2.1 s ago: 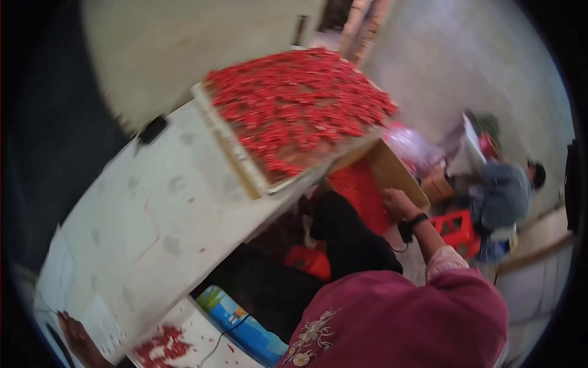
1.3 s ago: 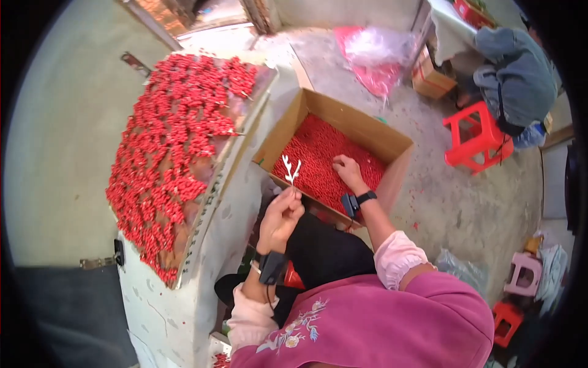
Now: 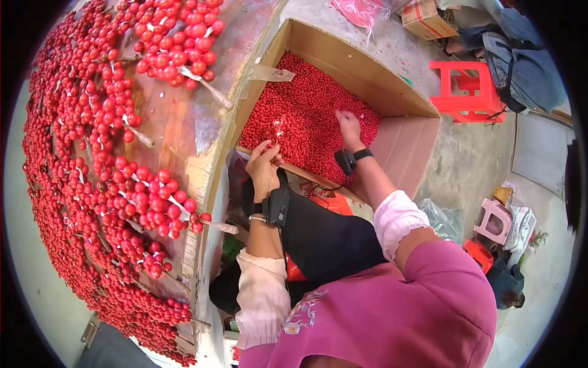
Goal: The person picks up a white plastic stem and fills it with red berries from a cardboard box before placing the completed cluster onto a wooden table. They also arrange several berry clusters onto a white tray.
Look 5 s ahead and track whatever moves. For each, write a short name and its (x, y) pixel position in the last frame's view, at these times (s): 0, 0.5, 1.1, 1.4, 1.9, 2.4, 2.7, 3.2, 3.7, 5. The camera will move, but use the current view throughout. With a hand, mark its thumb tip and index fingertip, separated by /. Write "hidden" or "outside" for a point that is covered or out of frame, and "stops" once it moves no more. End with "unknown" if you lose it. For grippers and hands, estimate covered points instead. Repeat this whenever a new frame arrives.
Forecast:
handful of loose red berries: hidden (307, 115) (307, 117) (306, 117) (306, 115) (305, 112) (309, 123) (316, 137) hidden (310, 102)
right hand: (335, 111)/(337, 111) (317, 115)/(307, 110) (331, 143)/(335, 142) (321, 105)/(309, 105) (336, 127)/(338, 128) (316, 110)/(307, 107) (317, 120)/(313, 114) (322, 132)/(312, 130) (316, 111)/(315, 105) (319, 85)/(306, 89)

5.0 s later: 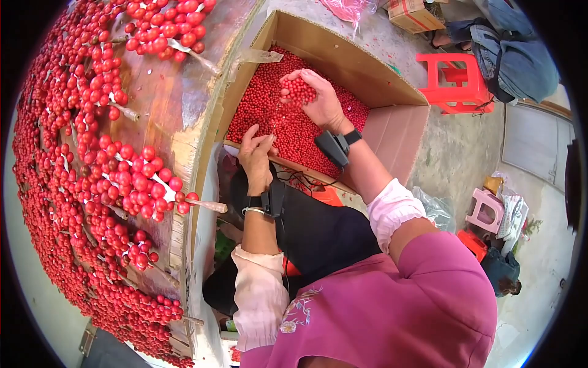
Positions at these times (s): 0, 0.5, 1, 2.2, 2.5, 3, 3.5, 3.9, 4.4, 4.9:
white plastic berry stem: (277, 121) (277, 116) (272, 115) (272, 114) (270, 115) (271, 118) (272, 120) (266, 118) (284, 124) (311, 132)
left hand: (273, 137)/(259, 125) (269, 136)/(257, 126) (266, 136)/(256, 127) (264, 136)/(257, 126) (264, 137)/(256, 127) (265, 137)/(256, 128) (266, 139)/(257, 129) (265, 143)/(257, 129) (286, 155)/(274, 136) (313, 179)/(299, 149)
right hand: (307, 73)/(293, 78) (315, 109)/(315, 106) (314, 89)/(302, 88) (306, 100)/(301, 98) (308, 129)/(309, 132) (304, 84)/(292, 86) (298, 88)/(288, 85) (314, 123)/(318, 112) (322, 141)/(322, 130) (351, 148)/(351, 131)

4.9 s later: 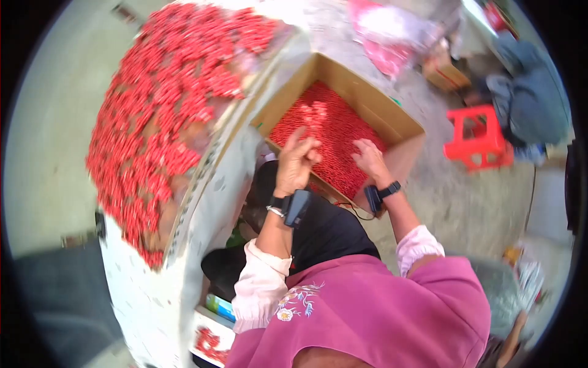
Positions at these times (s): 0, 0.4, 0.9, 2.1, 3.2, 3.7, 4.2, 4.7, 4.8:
white plastic berry stem: (313, 116) (233, 225) outside (216, 340) (216, 340) hidden hidden hidden hidden
white plastic berry stem: hidden hidden hidden hidden (173, 359) (182, 333) (230, 228) (290, 129) (291, 129)
left hand: (309, 143)/(306, 129) (234, 257)/(234, 231) outside (226, 346)/(228, 344) (175, 364)/(176, 365) (180, 367)/(173, 365) (225, 256)/(235, 258) (289, 143)/(292, 146) (290, 142)/(293, 145)
right hand: (355, 156)/(357, 144) (345, 163)/(343, 156) (318, 151)/(316, 147) (285, 157)/(285, 152) (275, 185)/(278, 167) (308, 160)/(311, 153) (330, 156)/(333, 153) (346, 164)/(347, 170) (334, 151)/(331, 156)

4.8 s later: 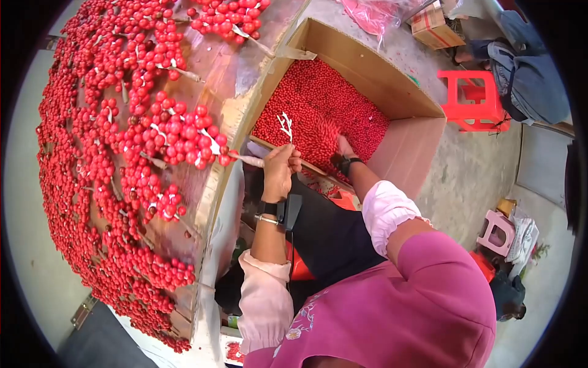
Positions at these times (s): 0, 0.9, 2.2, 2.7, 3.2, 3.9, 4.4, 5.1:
handful of loose red berries: (326, 138) hidden hidden hidden (315, 115) (329, 141) (326, 129) (320, 109)
left hand: (288, 145)/(293, 148) (289, 136)/(291, 140) (286, 137)/(283, 135) (286, 137)/(279, 136) (289, 135)/(281, 134) stops
right hand: (331, 133)/(327, 138) (337, 132)/(338, 132) (333, 132)/(325, 137) (345, 118)/(343, 119) (322, 113)/(313, 109) (338, 135)/(333, 136) (327, 105)/(321, 104) (331, 101)/(318, 99)

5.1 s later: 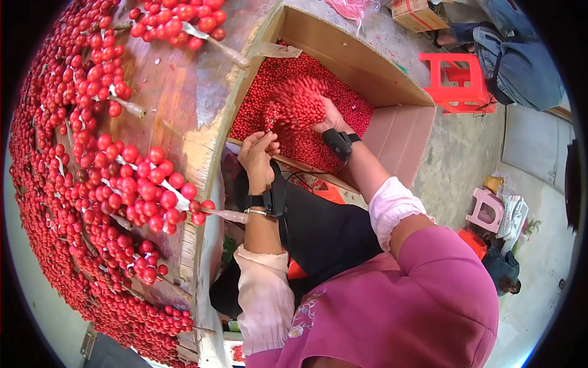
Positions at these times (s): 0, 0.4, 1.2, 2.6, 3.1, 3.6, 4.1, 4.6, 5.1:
white plastic berry stem: (271, 115) (271, 114) (271, 113) (277, 114) (276, 116) (280, 120) (303, 113) (294, 126) (302, 116)
handful of loose red berries: (301, 103) (302, 104) (302, 107) hidden (306, 102) (303, 91) (311, 89) (320, 87) (330, 85)
right hand: (313, 94)/(298, 93) (293, 90)/(283, 83) (315, 95)/(302, 96) (317, 130)/(319, 130) (315, 85)/(304, 89) (314, 69)/(298, 76) (323, 82)/(309, 81) (312, 129)/(315, 128) (342, 68)/(326, 70)

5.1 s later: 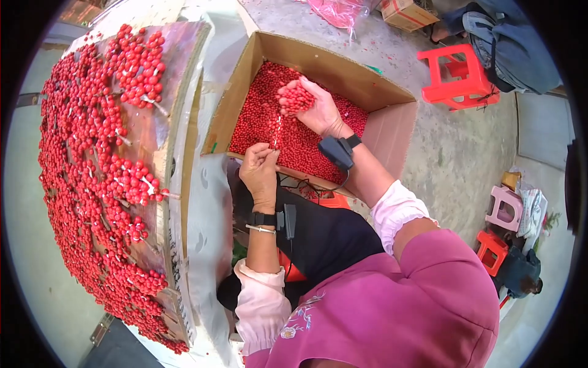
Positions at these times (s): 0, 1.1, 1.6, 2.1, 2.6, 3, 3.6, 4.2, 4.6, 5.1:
white plastic berry stem: (277, 129) (307, 126) (318, 132) (289, 286) outside (282, 365) (282, 354) stops
left hand: (276, 151)/(267, 146) (304, 157)/(293, 150) (315, 176)/(302, 163) (285, 292)/(282, 287) outside (290, 365)/(289, 363) (285, 354)/(286, 352) outside outside outside
right hand: (306, 81)/(290, 85) (359, 136)/(360, 121) (362, 150)/(363, 137) (351, 159)/(347, 143) (272, 182)/(260, 171) (250, 209)/(239, 195) (236, 237)/(224, 224) (217, 232)/(201, 215) (206, 274)/(194, 264) (216, 244)/(200, 235)

